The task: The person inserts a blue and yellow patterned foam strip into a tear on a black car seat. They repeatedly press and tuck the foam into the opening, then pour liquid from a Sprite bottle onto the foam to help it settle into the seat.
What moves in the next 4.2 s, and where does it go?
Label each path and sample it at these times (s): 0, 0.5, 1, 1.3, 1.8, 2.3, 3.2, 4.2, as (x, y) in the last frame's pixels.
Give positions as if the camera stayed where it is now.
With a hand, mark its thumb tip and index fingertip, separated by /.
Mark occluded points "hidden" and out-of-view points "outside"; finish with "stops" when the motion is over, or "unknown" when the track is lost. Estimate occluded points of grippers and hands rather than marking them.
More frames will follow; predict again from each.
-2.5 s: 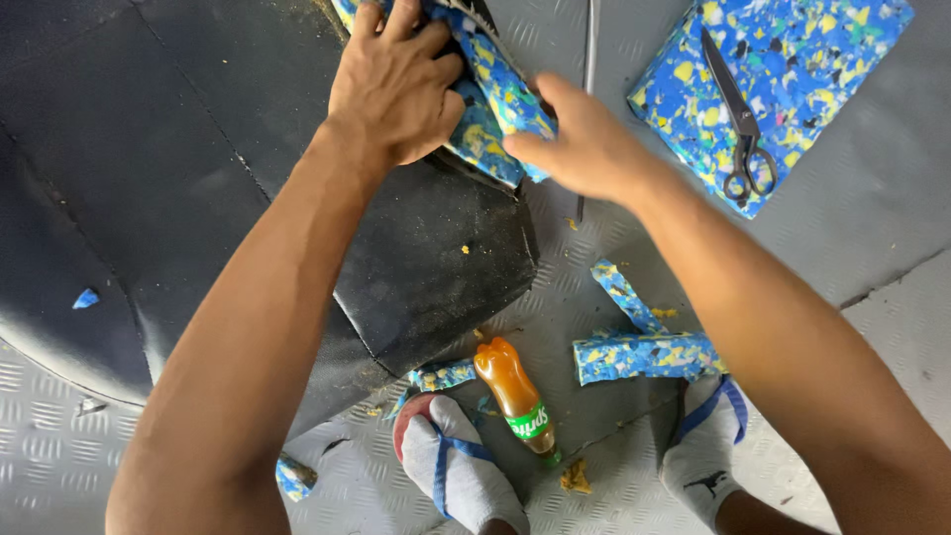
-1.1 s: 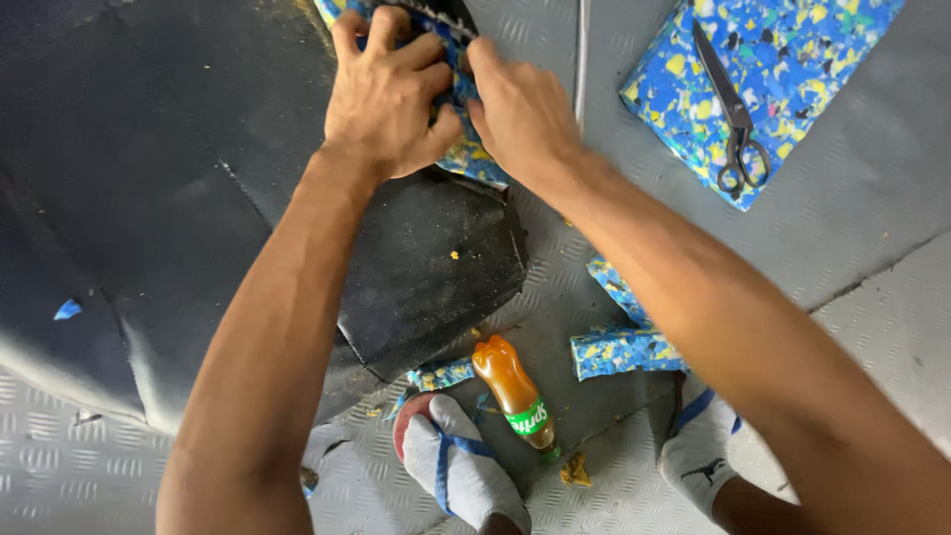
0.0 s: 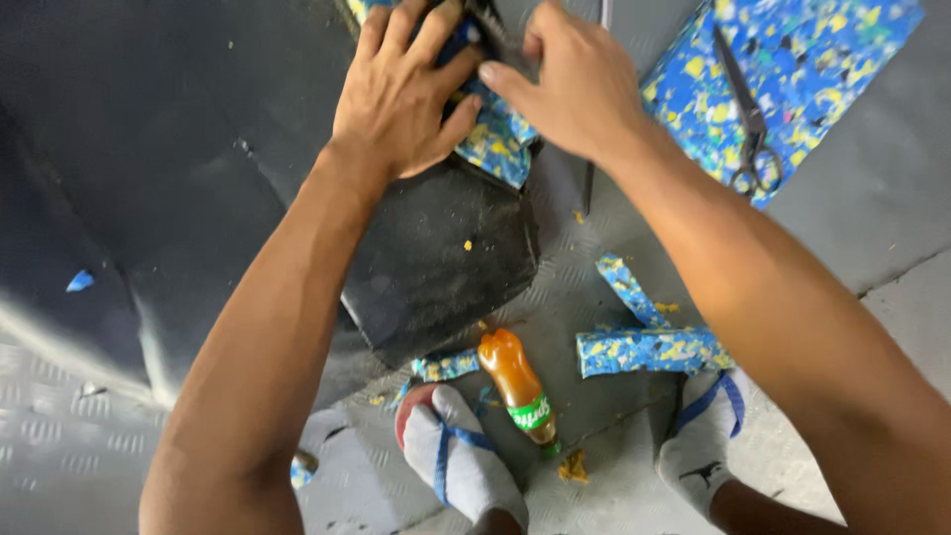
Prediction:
black car seat with torn cover: (253, 186) (245, 189) (250, 175) (246, 175) (243, 167) (255, 162) (244, 165) (248, 170)
blue and yellow foam strip: (475, 82) (487, 86) (485, 95) (449, 65) (455, 47) (481, 72) (480, 106) (452, 79)
left hand: (485, 101)/(478, 53) (477, 81)/(463, 40) (501, 142)/(487, 92) (518, 123)/(511, 69) (510, 150)/(497, 141) (491, 77)/(489, 25) (479, 73)/(486, 25) (520, 115)/(517, 27)
right hand: (498, 73)/(537, 56) (505, 63)/(539, 71) (526, 93)/(556, 91) (530, 84)/(564, 93) (526, 62)/(555, 84) (517, 54)/(528, 41) (508, 62)/(501, 23) (527, 80)/(506, 18)

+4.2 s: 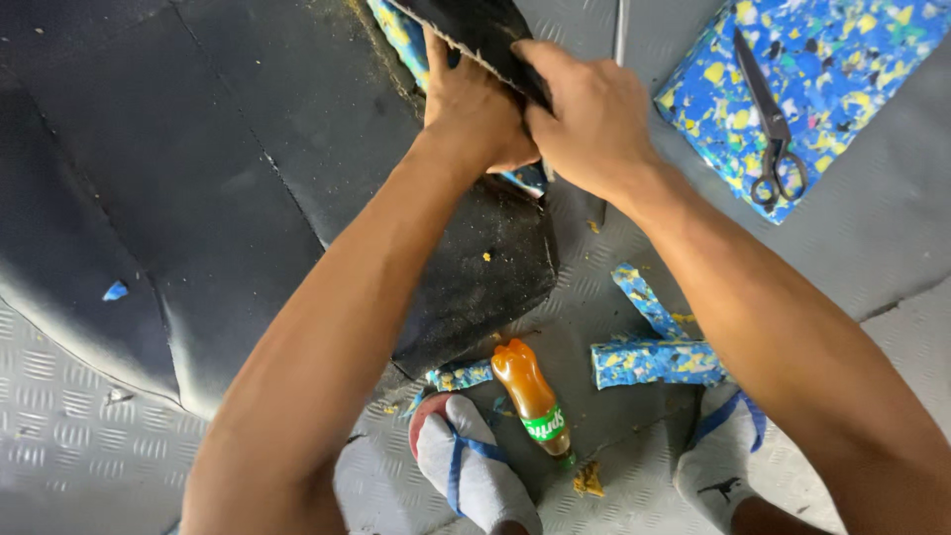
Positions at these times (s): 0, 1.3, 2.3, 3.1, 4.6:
left hand: (535, 135)/(533, 49) (486, 182)/(493, 162) (538, 165)/(518, 147) (520, 172)/(498, 165) (506, 153)/(499, 95)
right hand: (543, 103)/(522, 45) (542, 136)/(543, 85) (539, 149)/(550, 104) (556, 157)/(556, 128) (536, 104)/(534, 48)

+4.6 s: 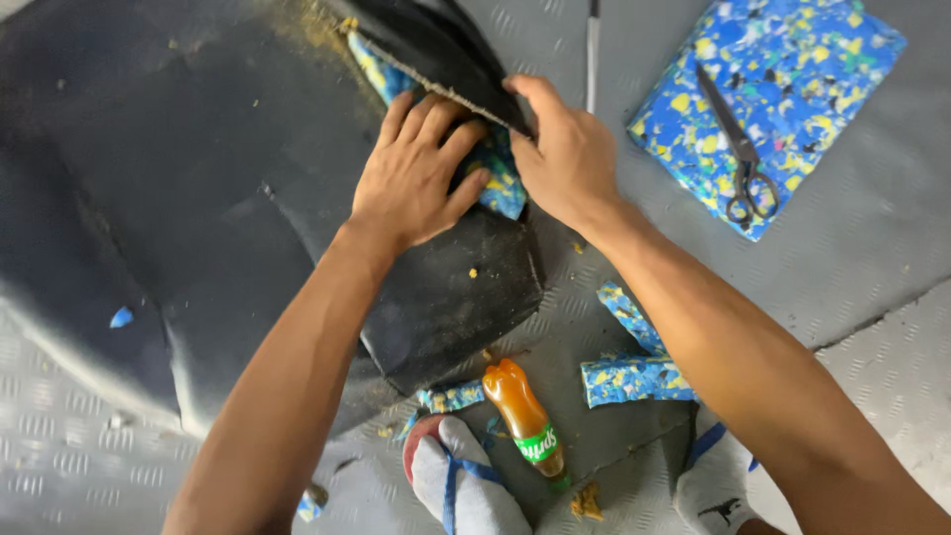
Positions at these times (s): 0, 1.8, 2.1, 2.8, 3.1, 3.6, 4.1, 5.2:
black car seat with torn cover: (270, 205) (271, 211) (275, 212) (280, 214) (269, 218) (274, 238) (282, 252) (282, 252)
blue and yellow foam strip: (453, 131) (467, 138) (475, 151) (475, 149) (470, 152) (468, 141) (450, 164) (450, 164)
left hand: (490, 173)/(483, 122) (483, 62)/(457, 16) (358, 24)/outside (456, 45)/outside (469, 105)/(467, 48) (473, 150)/(459, 92) (472, 152)/(464, 122) (626, 382)/(605, 321)
right hand: (517, 128)/(512, 80) (518, 151)/(515, 96) (523, 163)/(517, 99) (517, 159)/(509, 98) (519, 162)/(522, 99) (525, 124)/(524, 84) (612, 225)/(632, 218) (605, 296)/(593, 247)

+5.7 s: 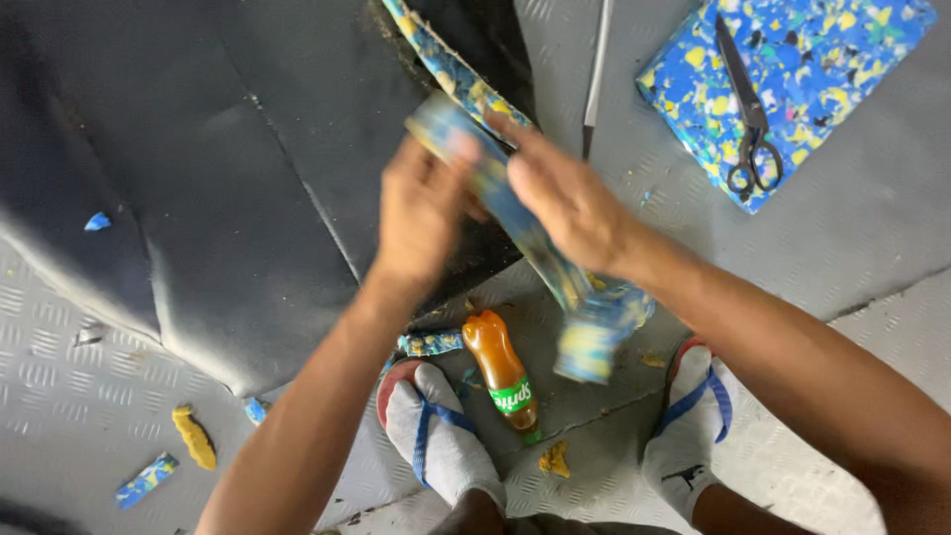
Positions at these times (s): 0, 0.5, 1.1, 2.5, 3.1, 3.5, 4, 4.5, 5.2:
black car seat with torn cover: (267, 149) (265, 142) (257, 148) (266, 148) (269, 155) (284, 155) (290, 151) (286, 145) (293, 143)
blue and yellow foam strip: (498, 193) (450, 126) (477, 64) (501, 70) (511, 66) (515, 76) (511, 68) (512, 50) (514, 58)
blue and yellow foam strip: (602, 327) (578, 313) stops
left hand: (472, 141)/(476, 139) (395, 51)/(383, 24) (439, 27)/outside outside (529, 61)/(504, 18) (531, 75)/(529, 51) (537, 85)/(530, 65) (541, 53)/(543, 48) (511, 46)/(516, 21)
right hand: (510, 170)/(498, 119) (525, 25)/outside (502, 32)/outside (512, 8)/(522, 1) (551, 60)/(557, 41) (556, 58)/(567, 55) (561, 64)/(571, 38) (573, 49)/(578, 35) (553, 24)/outside

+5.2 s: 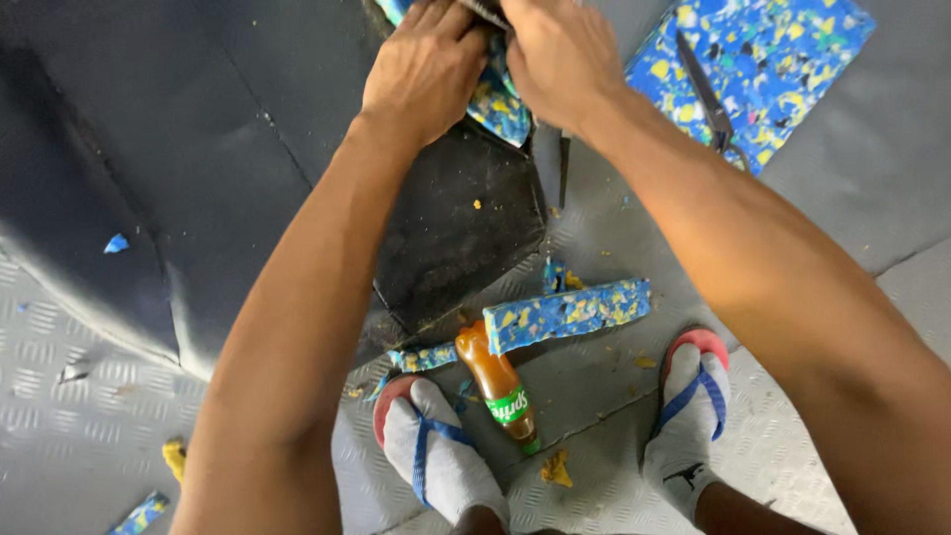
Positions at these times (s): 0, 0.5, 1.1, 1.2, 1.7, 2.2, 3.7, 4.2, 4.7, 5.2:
black car seat with torn cover: (275, 163) (271, 147) (257, 155) (252, 153) (248, 140) (247, 144) (243, 106) (235, 113) (263, 140) (257, 138)
blue and yellow foam strip: (483, 71) (478, 43) (455, 62) (448, 50) (448, 40) (450, 54) (447, 39) (458, 42) (458, 67) (453, 72)
left hand: (479, 60)/(482, 37) (484, 69)/(484, 34) (490, 106)/(501, 83) (490, 104)/(504, 79) (495, 114)/(512, 95) (474, 51)/(467, 21) (478, 42)/outside (481, 82)/(441, 1) (488, 101)/(461, 24) (476, 98)/(467, 41)
right hand: (517, 37)/(506, 1) (523, 27)/outside (539, 84)/(522, 28) (536, 80)/(522, 23) (537, 80)/(532, 15) (503, 61)/outside (500, 89)/(487, 29) (524, 130)/(537, 52) (523, 183)/(514, 115) (539, 153)/(549, 96)

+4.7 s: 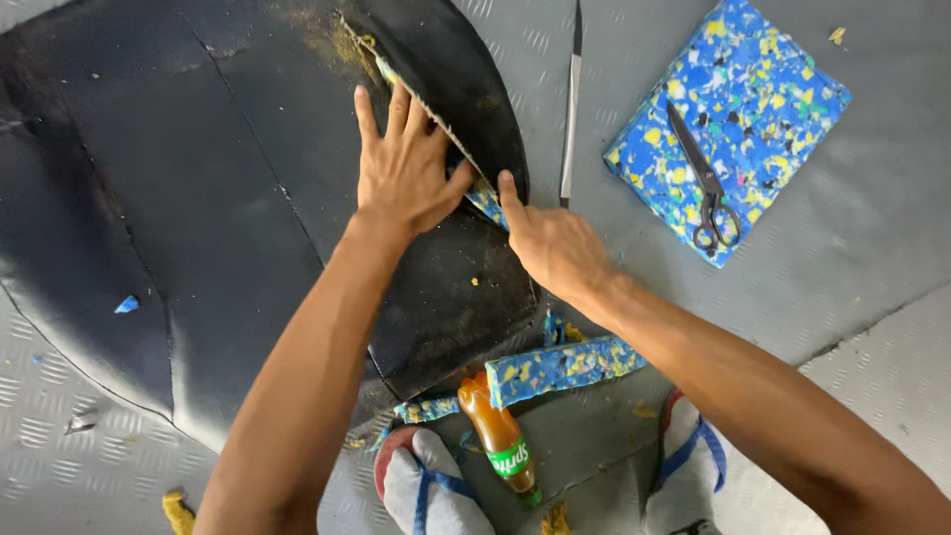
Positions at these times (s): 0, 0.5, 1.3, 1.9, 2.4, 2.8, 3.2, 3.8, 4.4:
black car seat with torn cover: (270, 205) (265, 207) (265, 207) (265, 207) (255, 212) (248, 215) (254, 225) (251, 226) (251, 217)
blue and yellow foam strip: (453, 156) (449, 160) (449, 160) (449, 160) (449, 160) (449, 160) (449, 160) (449, 160) (448, 98)
blue and yellow foam strip: (566, 369) (566, 369) (557, 362) (576, 343) (541, 276) (483, 203) (455, 192) (383, 248) (372, 242)
left hand: (482, 161)/(457, 92) (470, 157)/(463, 106) (470, 176)/(468, 141) (421, 105)/(430, 97) unknown
right hand: (515, 234)/(506, 173) (530, 209)/(539, 157) (570, 346)/(561, 308) (598, 365)/(590, 321) (554, 283)/(541, 252) (482, 201)/(476, 179) (487, 175)/(501, 149) (510, 98)/(503, 84) (506, 73)/(508, 63)

